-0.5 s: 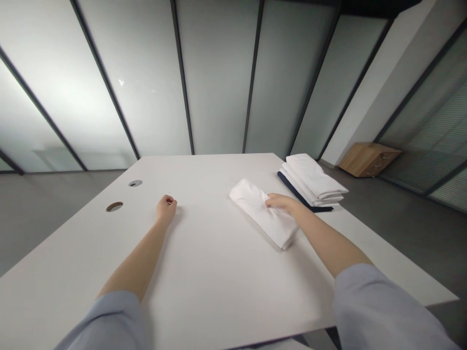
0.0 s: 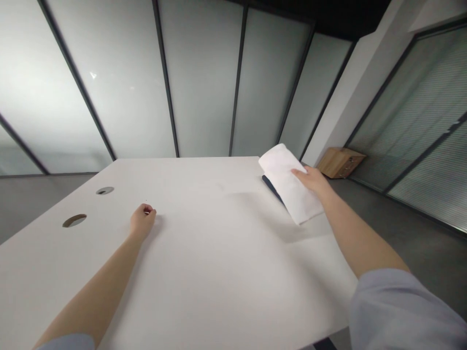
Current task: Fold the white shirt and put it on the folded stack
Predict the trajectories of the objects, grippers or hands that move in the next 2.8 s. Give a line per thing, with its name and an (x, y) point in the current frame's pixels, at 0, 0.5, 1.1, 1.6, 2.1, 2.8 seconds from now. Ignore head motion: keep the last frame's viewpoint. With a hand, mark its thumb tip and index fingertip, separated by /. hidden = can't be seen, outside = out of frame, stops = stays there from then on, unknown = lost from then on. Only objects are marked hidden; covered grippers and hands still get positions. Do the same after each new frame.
left hand: (154, 212)/(152, 212) (154, 212)/(151, 212) (179, 214)/(175, 206) (194, 229)/(183, 212) stops
right hand: (292, 172)/(296, 175) (288, 176)/(302, 172) (249, 191)/(250, 182) (218, 225)/(224, 209) unknown

